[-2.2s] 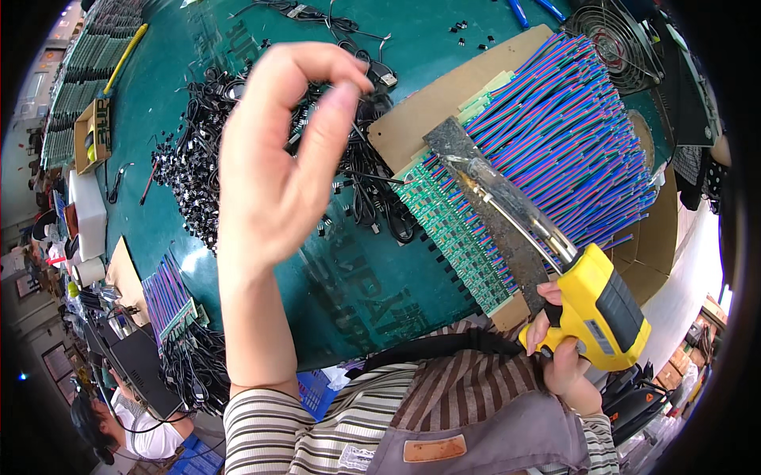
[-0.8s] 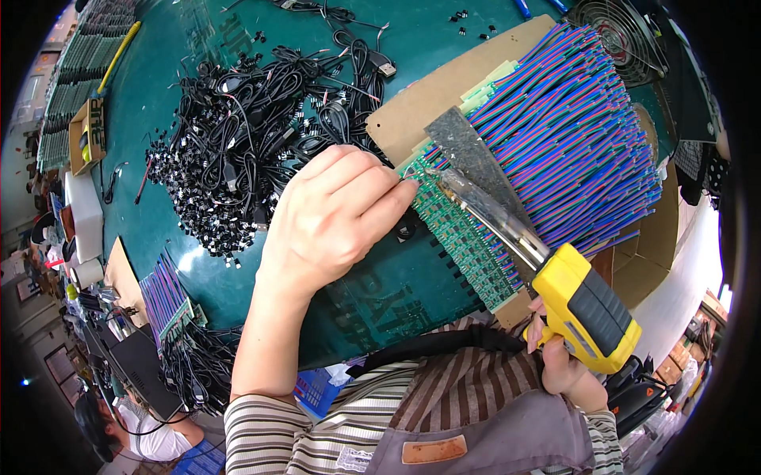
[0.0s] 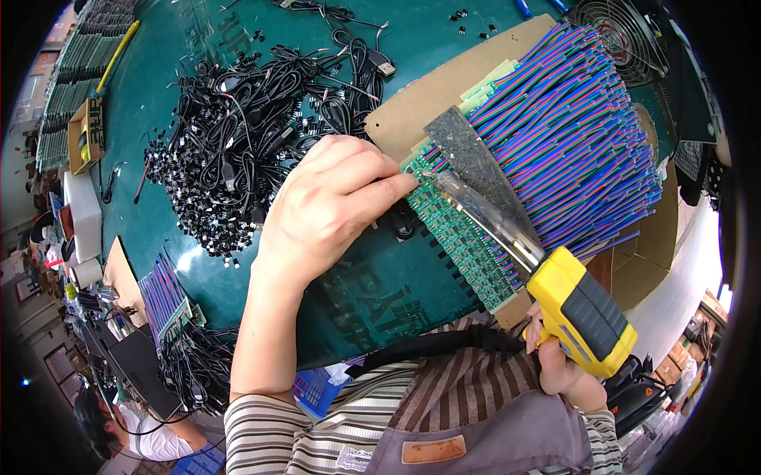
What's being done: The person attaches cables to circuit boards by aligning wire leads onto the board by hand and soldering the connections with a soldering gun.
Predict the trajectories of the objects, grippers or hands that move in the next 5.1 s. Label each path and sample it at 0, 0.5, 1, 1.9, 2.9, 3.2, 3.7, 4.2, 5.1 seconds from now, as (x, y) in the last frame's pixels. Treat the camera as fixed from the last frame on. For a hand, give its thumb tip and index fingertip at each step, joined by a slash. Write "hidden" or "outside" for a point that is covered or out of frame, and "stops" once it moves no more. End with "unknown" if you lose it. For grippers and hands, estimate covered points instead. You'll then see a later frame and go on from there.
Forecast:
yellow soldering gun: (562, 287) (580, 290) (574, 290) (586, 293) (587, 286) (587, 286) (588, 282) (589, 280) (574, 287)
black USB cable: hidden hidden hidden (342, 104) (339, 117) (346, 112) (363, 165) (422, 241) (391, 252)
left hand: (382, 201)/(400, 180) (389, 204)/(404, 179) (390, 215)/(412, 185) (397, 215)/(415, 186) (326, 108)/(314, 115) (335, 99)/(325, 99) (325, 167)/(331, 143) (411, 261)/(410, 251) (387, 210)/(417, 193)
right hand: (529, 352)/(535, 307) (555, 336)/(546, 297) (572, 337)/(555, 298) (577, 340)/(551, 309) (570, 342)/(545, 307) (566, 345)/(547, 302) (565, 345)/(548, 298) (568, 344)/(549, 297) (558, 342)/(545, 300)

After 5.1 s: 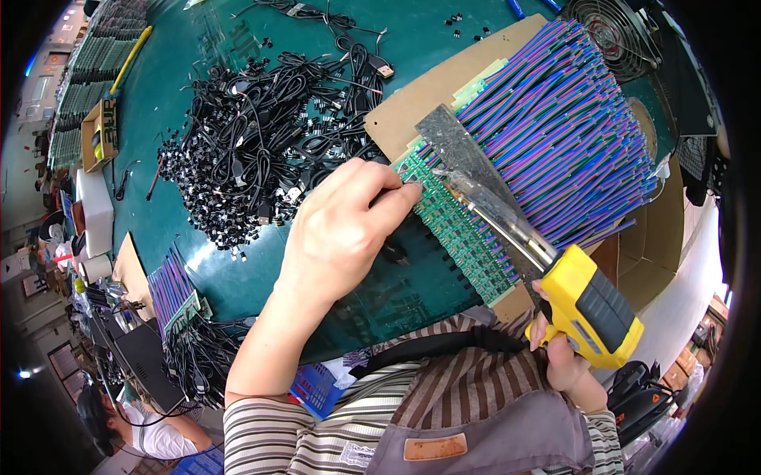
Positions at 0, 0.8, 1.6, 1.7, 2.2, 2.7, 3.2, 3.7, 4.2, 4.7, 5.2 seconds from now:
yellow soldering gun: (574, 283) (558, 288) (580, 284) (580, 285) (566, 293) (591, 295) (599, 275) (597, 274) (591, 281) (576, 290) (562, 294)
black USB cable: (391, 247) (387, 247) (403, 252) (401, 252) (393, 253) (400, 253) (392, 243) (383, 234) hidden hidden hidden
black USB cable: hidden hidden hidden hidden hidden hidden hidden (258, 106) (372, 217) (331, 193) (334, 187)
left hand: (386, 205)/(413, 189) (382, 201)/(413, 186) (404, 192)/(409, 188) (404, 198)/(414, 191) (395, 212)/(414, 196) (405, 220)/(421, 196) (412, 227)/(424, 198) (256, 104)/(238, 106) (395, 203)/(397, 193) (408, 213)/(419, 201) (405, 215)/(420, 200)
right hand: (558, 339)/(546, 297) (529, 345)/(528, 319) (571, 329)/(552, 293) (572, 332)/(554, 291) (537, 352)/(536, 312) (578, 341)/(553, 305) (578, 332)/(556, 280) (574, 334)/(549, 283) (569, 347)/(546, 287) (562, 355)/(547, 295) (534, 347)/(533, 321)

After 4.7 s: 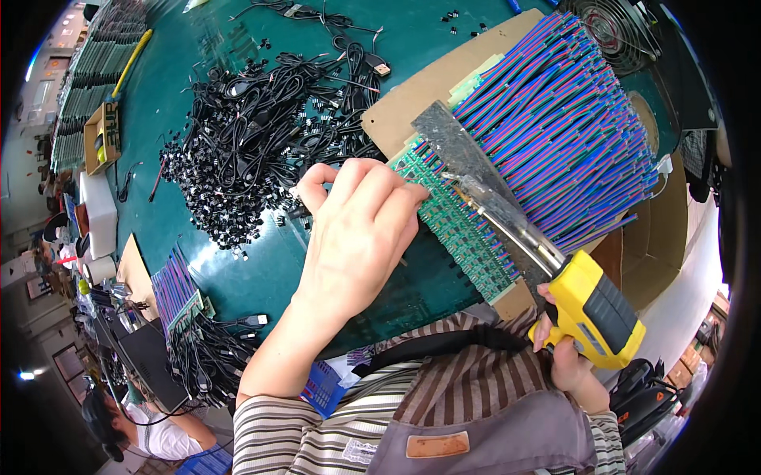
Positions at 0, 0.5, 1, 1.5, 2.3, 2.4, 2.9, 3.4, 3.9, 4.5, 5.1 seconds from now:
yellow soldering gun: (580, 287) (566, 291) (577, 294) (573, 296) (586, 293) (585, 295) (587, 300) (686, 306) (686, 254) (685, 258) (684, 262)
black USB cable: (332, 190) (335, 184) (337, 181) (341, 178) (346, 181) (347, 182) (351, 184) (393, 216) (365, 185) (359, 201) (359, 201)
bunch of black cables: (268, 104) (268, 104) (268, 104) (268, 104) (268, 104) (268, 104) (268, 104) (268, 104) (268, 104) (272, 93) (316, 163)
right hand: (566, 353)/(550, 292) (538, 345)/(536, 319) (553, 348)/(552, 291) (546, 353)/(547, 314) (577, 342)/(553, 305) (569, 345)/(554, 309) (555, 353)/(553, 322) (665, 302)/(663, 267) (668, 278)/(670, 248) (667, 293)/(663, 249) (666, 300)/(657, 250)

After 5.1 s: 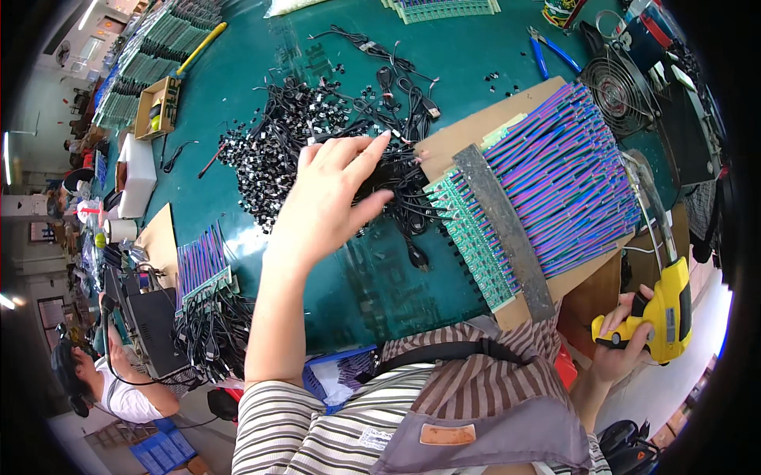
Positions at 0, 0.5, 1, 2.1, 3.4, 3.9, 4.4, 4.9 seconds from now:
yellow soldering gun: (668, 293) (649, 308) (589, 316) (561, 328) (560, 337) (570, 336) (560, 329) (565, 334)
bunch of black cables: (371, 176) (354, 170) stops
black USB cable: hidden (385, 176) (422, 206) (429, 217) (395, 187) (396, 187) (423, 227) (422, 220)
left hand: (379, 190)/(388, 140) (421, 173)/(419, 153) (435, 224)/(454, 212) (433, 235)/(453, 222) (441, 235)/(456, 228) stops
right hand: (650, 327)/(644, 285) (626, 350)/(618, 301) (565, 361)/(553, 312) (532, 367)/(537, 348) (531, 371)/(538, 350) (542, 369)/(537, 356) (532, 366)/(536, 346) (533, 370)/(538, 348)

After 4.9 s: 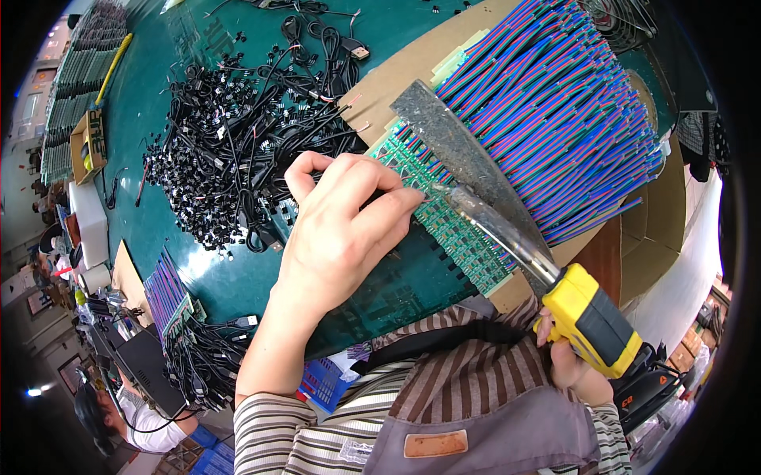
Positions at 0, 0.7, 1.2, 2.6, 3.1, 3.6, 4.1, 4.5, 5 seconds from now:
yellow soldering gun: (574, 299) (593, 295) (596, 291) (570, 302) (565, 307) (572, 313) (571, 310) (567, 311) (581, 315)
black USB cable: (371, 199) (373, 197) (355, 191) (355, 191) (355, 191) (355, 191) hidden hidden hidden
black USB cable: hidden hidden (329, 131) (319, 242) (321, 243) hidden hidden hidden hidden
left hand: (400, 213)/(412, 198) (399, 211)/(412, 195) (343, 122)/(338, 102) (424, 234)/(433, 213) (419, 234)/(435, 216) unknown
right hand: (543, 347)/(545, 317) (571, 360)/(554, 293) (568, 354)/(554, 292) (541, 348)/(542, 321) (540, 348)/(545, 319) (545, 354)/(547, 317) (543, 357)/(543, 326) (541, 355)/(545, 326) (547, 353)/(548, 326)

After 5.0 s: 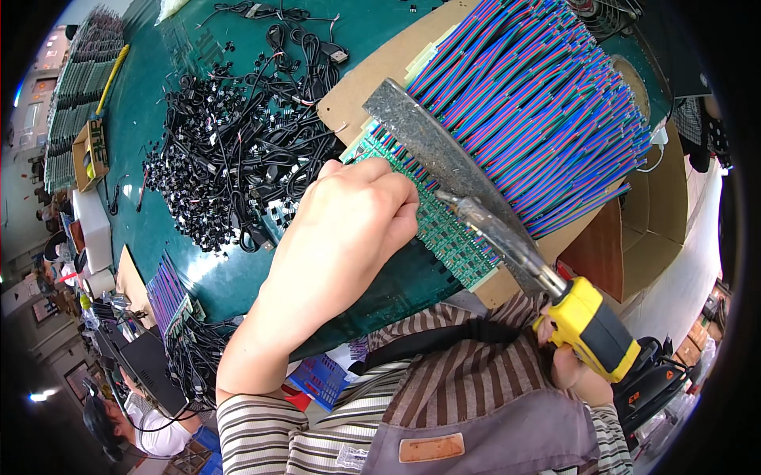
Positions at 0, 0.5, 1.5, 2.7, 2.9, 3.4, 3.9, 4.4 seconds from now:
yellow soldering gun: (578, 310) (586, 309) (581, 232) (581, 310) (564, 309) (562, 309) (574, 317) (566, 315)
black USB cable: hidden hidden (425, 297) (404, 216) (406, 216) (404, 216) (407, 215) (414, 214)
left hand: (404, 212)/(403, 204) (402, 214)/(402, 208) (434, 299)/(456, 290) (407, 234)/(418, 216) (411, 239)/(416, 220) (409, 236)/(418, 220) (406, 235)/(412, 223) (410, 240)/(419, 225)
right hand: (543, 349)/(544, 322) (562, 346)/(549, 333) (501, 331)/(515, 269) (541, 344)/(541, 318) (533, 350)/(532, 325) (534, 348)/(539, 324) (542, 352)/(544, 321) (537, 350)/(545, 322)

